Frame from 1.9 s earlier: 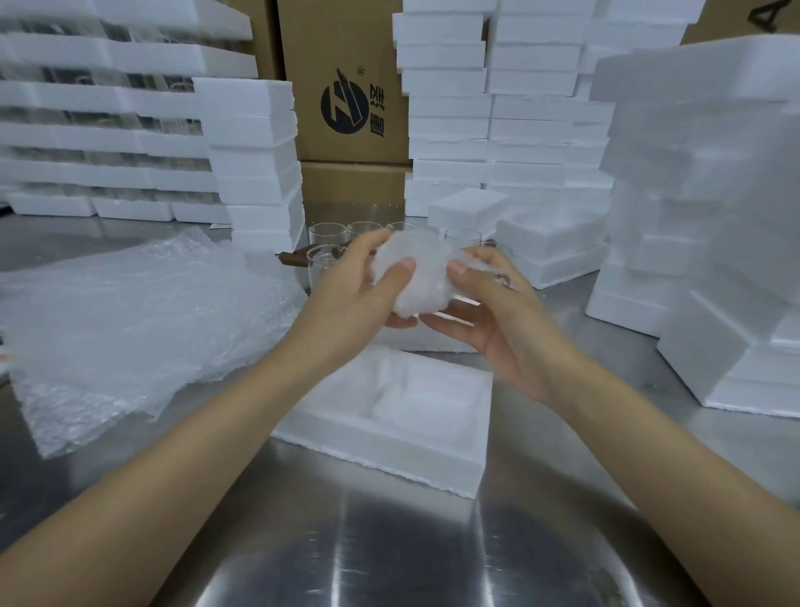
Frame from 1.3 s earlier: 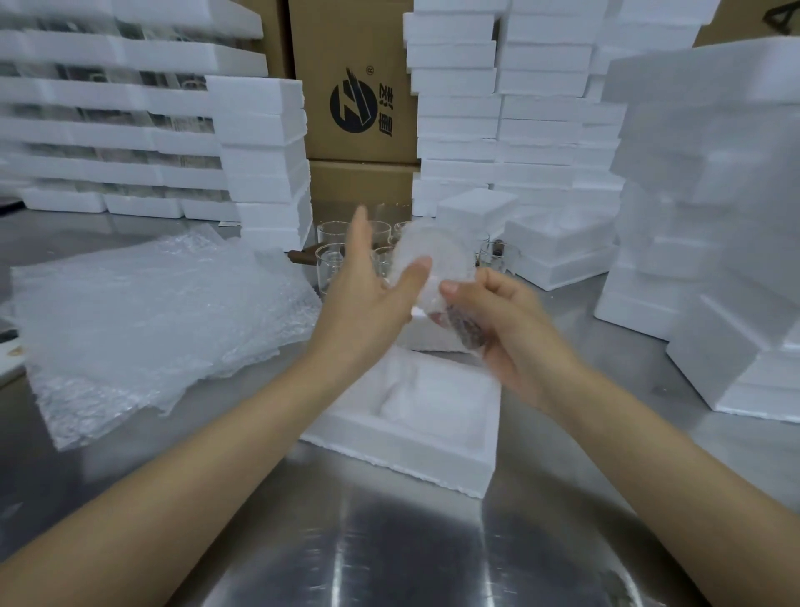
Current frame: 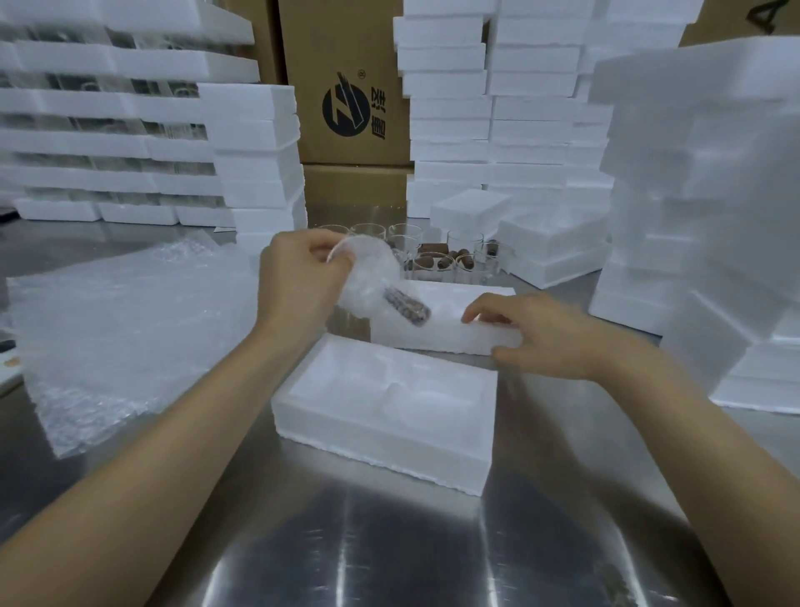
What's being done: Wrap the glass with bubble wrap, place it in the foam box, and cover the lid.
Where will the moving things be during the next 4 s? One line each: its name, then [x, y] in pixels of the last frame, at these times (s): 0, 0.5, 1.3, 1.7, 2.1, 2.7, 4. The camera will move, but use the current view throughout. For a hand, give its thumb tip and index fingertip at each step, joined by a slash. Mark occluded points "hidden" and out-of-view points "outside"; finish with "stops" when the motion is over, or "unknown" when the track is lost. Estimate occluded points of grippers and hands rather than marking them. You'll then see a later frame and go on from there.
bubble-wrapped glass cup with wooden handle: [371, 278] [418, 294] [422, 298] [422, 293] [424, 298] [430, 296] [422, 298]
white foam box base: [444, 320] [436, 333] [429, 335] [422, 333] [430, 336] [432, 336] [443, 331]
white foam box lid: [388, 411] [388, 411] [388, 411] [388, 411] [388, 411] [388, 411] [479, 259]
left hand: [346, 246]/[360, 238] [376, 277]/[381, 282] [433, 283]/[415, 267] [440, 289]/[420, 263] [431, 300]/[431, 250] [427, 288]/[422, 218] [378, 302]/[376, 300]
right hand: [492, 351]/[461, 326] [465, 354]/[430, 330] [469, 346]/[436, 328] [468, 344]/[437, 326] [469, 344]/[438, 327] [469, 344]/[436, 326] [555, 256]/[525, 244]

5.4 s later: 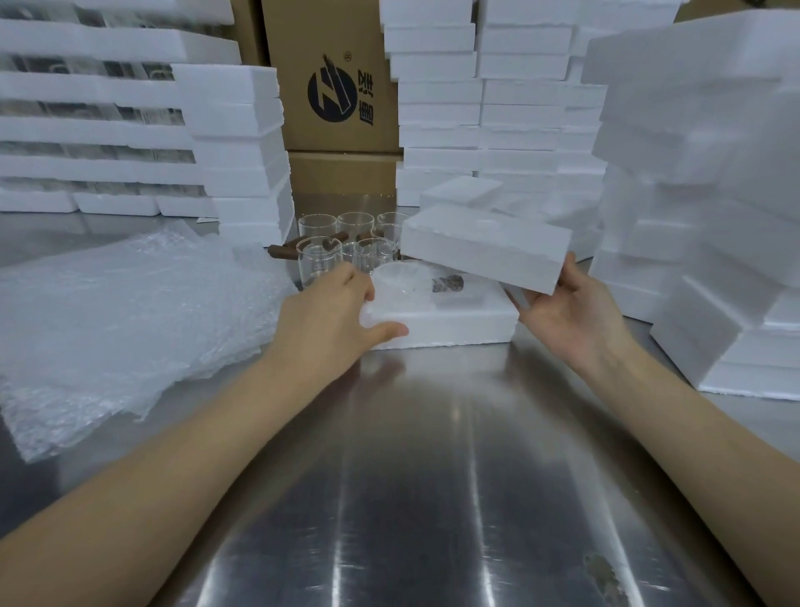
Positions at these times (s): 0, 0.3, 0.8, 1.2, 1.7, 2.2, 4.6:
white foam box base: [440, 319] [439, 323] [420, 329] [420, 329] [432, 336] [432, 338] [343, 198]
white foam box lid: [485, 247] [469, 251] [419, 260] [421, 276] [434, 280] [432, 281] [347, 174]
left hand: [405, 321]/[369, 292] [415, 326]/[373, 291] [373, 262]/[343, 219] [375, 287]/[359, 255] [393, 276]/[374, 247] [359, 253]/[395, 258] [346, 164]/[287, 175]
right hand: [556, 251]/[533, 238] [531, 255]/[523, 240] [496, 245]/[471, 246] [489, 266]/[487, 228] [510, 261]/[496, 236] [496, 270]/[483, 254] [459, 292]/[432, 294]

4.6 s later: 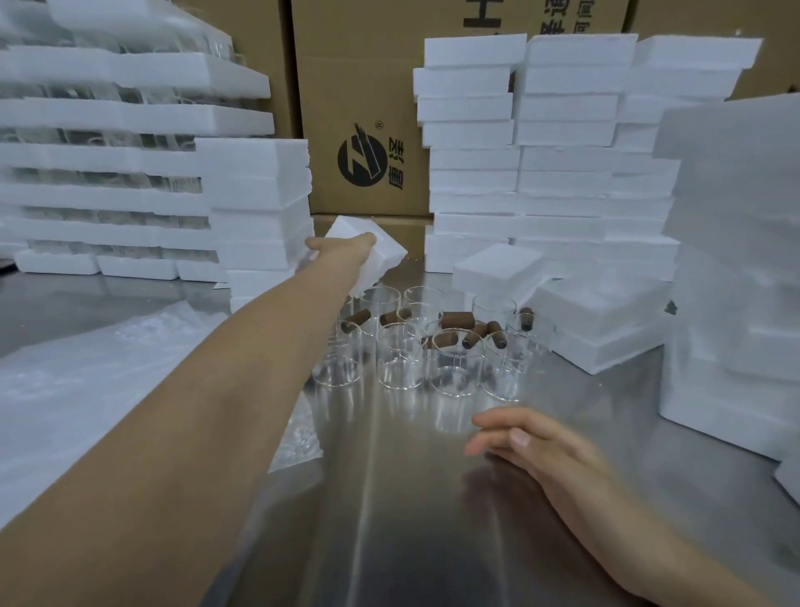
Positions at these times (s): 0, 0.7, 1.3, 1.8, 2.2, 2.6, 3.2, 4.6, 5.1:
white foam box base: [366, 272] [362, 297] [371, 296] [375, 295] [368, 293] [366, 294] [360, 299] [359, 300] [343, 300]
white foam box lid: [372, 243] [377, 260] [367, 257] [368, 254] [372, 258] [369, 254] [360, 255] [368, 258] [347, 256]
left hand: [371, 236]/[308, 246] [385, 249]/[337, 231] [407, 287]/[346, 252] [405, 288]/[348, 245] [394, 287]/[344, 265] [388, 294]/[344, 257] [382, 296]/[341, 257] [394, 270]/[373, 246] [393, 282]/[381, 281]
right hand: [516, 435]/[473, 416] [502, 448]/[472, 434] [501, 448]/[470, 437] [499, 465]/[467, 457] [483, 456]/[465, 457] [489, 457]/[466, 454] [498, 457]/[469, 454] [490, 457]/[470, 453] [489, 455]/[471, 454]

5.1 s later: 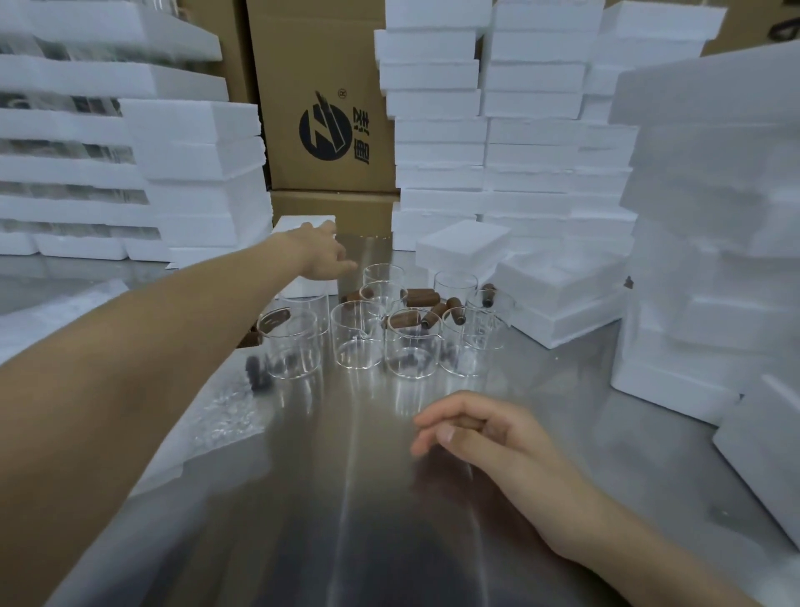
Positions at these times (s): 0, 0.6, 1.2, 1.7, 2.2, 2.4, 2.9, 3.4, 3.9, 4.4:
white foam box base: [464, 245] [476, 238] [486, 321] [458, 573] [444, 548] [396, 443] [409, 436] [418, 508] stops
white foam box lid: [461, 275] [461, 275] [461, 275] [461, 275] [450, 268] [451, 264] [440, 140] [481, 477] [547, 550] [485, 568]
glass cup with wooden handle: [292, 344] [292, 344] [292, 344] [292, 344] [292, 344] [292, 344] [292, 344] [293, 324] [300, 319] [409, 345]
left hand: [354, 259]/[343, 259] [478, 260]/[446, 231] [347, 279]/[396, 342] [408, 471]/[401, 354] outside/[382, 538] [367, 496]/[382, 470] [364, 435]/[383, 408] [285, 366]/[300, 332] [264, 391]/[312, 334] [359, 388]/[392, 374]
right hand: [435, 429]/[416, 429] [428, 433]/[412, 432] [565, 342]/[571, 312] [508, 384]/[483, 401] [458, 246]/[464, 274] [448, 245]/[459, 279] [425, 201]/[419, 151] [350, 567]/[294, 543] outside/[305, 566] [492, 389]/[500, 286]

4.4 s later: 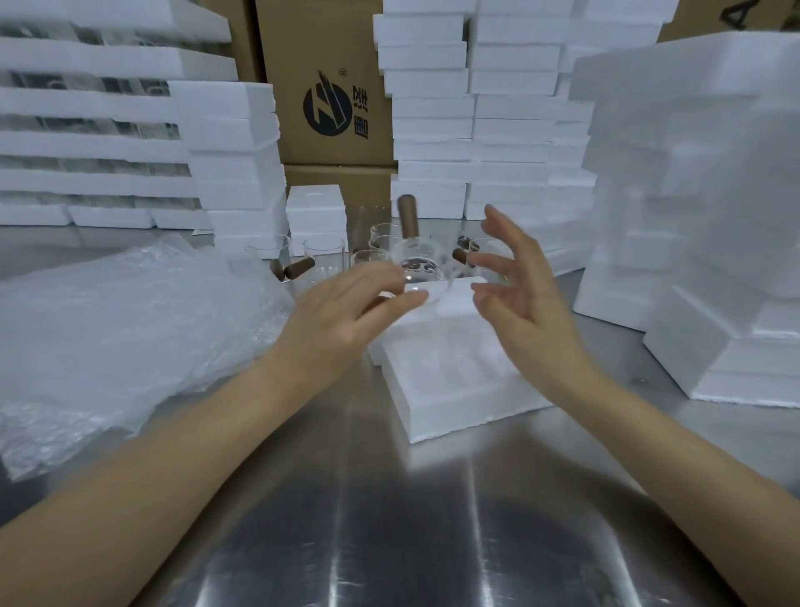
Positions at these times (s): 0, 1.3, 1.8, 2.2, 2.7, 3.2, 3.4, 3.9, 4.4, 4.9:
glass cup with wooden handle: [418, 270] [429, 277] [448, 265] [462, 251] [501, 234] [516, 230] [523, 231] [520, 236] [470, 253] [434, 294]
bubble wrap sheet: hidden [149, 335] [140, 327] [134, 322] [372, 259] [419, 267] [361, 207] [386, 292] [382, 283] [428, 273]
left hand: [389, 283]/[409, 280] [403, 301]/[405, 250] [214, 299]/[201, 302] [164, 280]/[175, 273] [367, 306]/[390, 289] [371, 280]/[377, 282] [317, 230]/[296, 225] [316, 275]/[313, 197] [393, 304]/[382, 311] [405, 274]/[421, 265]
right hand: [479, 286]/[483, 208] [460, 296]/[457, 256] [495, 274]/[487, 245] [504, 270]/[491, 247] [521, 268]/[506, 246] [519, 256]/[529, 251] [519, 253]/[534, 250] [517, 254]/[534, 250] [504, 257]/[504, 266] [453, 295]/[463, 315]

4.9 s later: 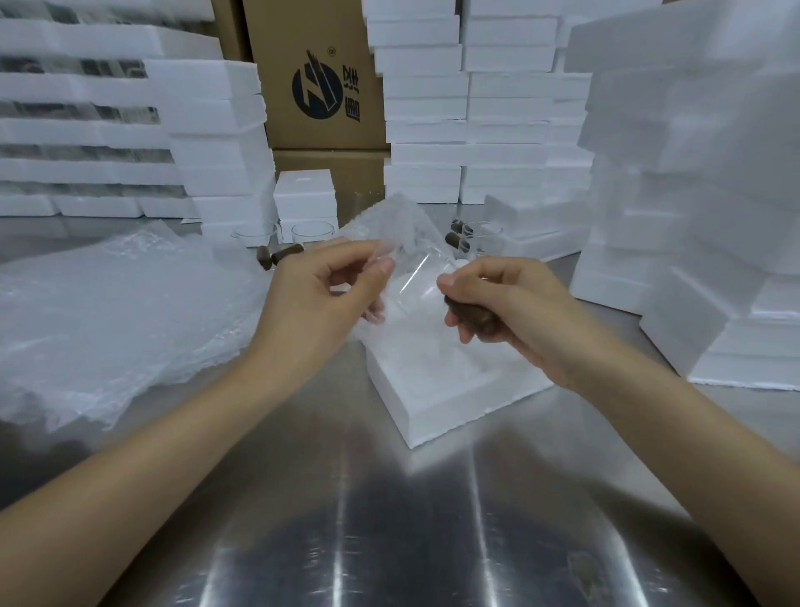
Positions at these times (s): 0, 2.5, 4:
glass cup with wooden handle: [419, 278] [400, 237] [434, 263]
bubble wrap sheet: [394, 250] [456, 262] [443, 268]
left hand: [387, 257]/[403, 247] [370, 213]/[359, 198] [422, 269]/[416, 236]
right hand: [438, 279]/[449, 299] [474, 223]/[463, 228] [462, 269]/[448, 257]

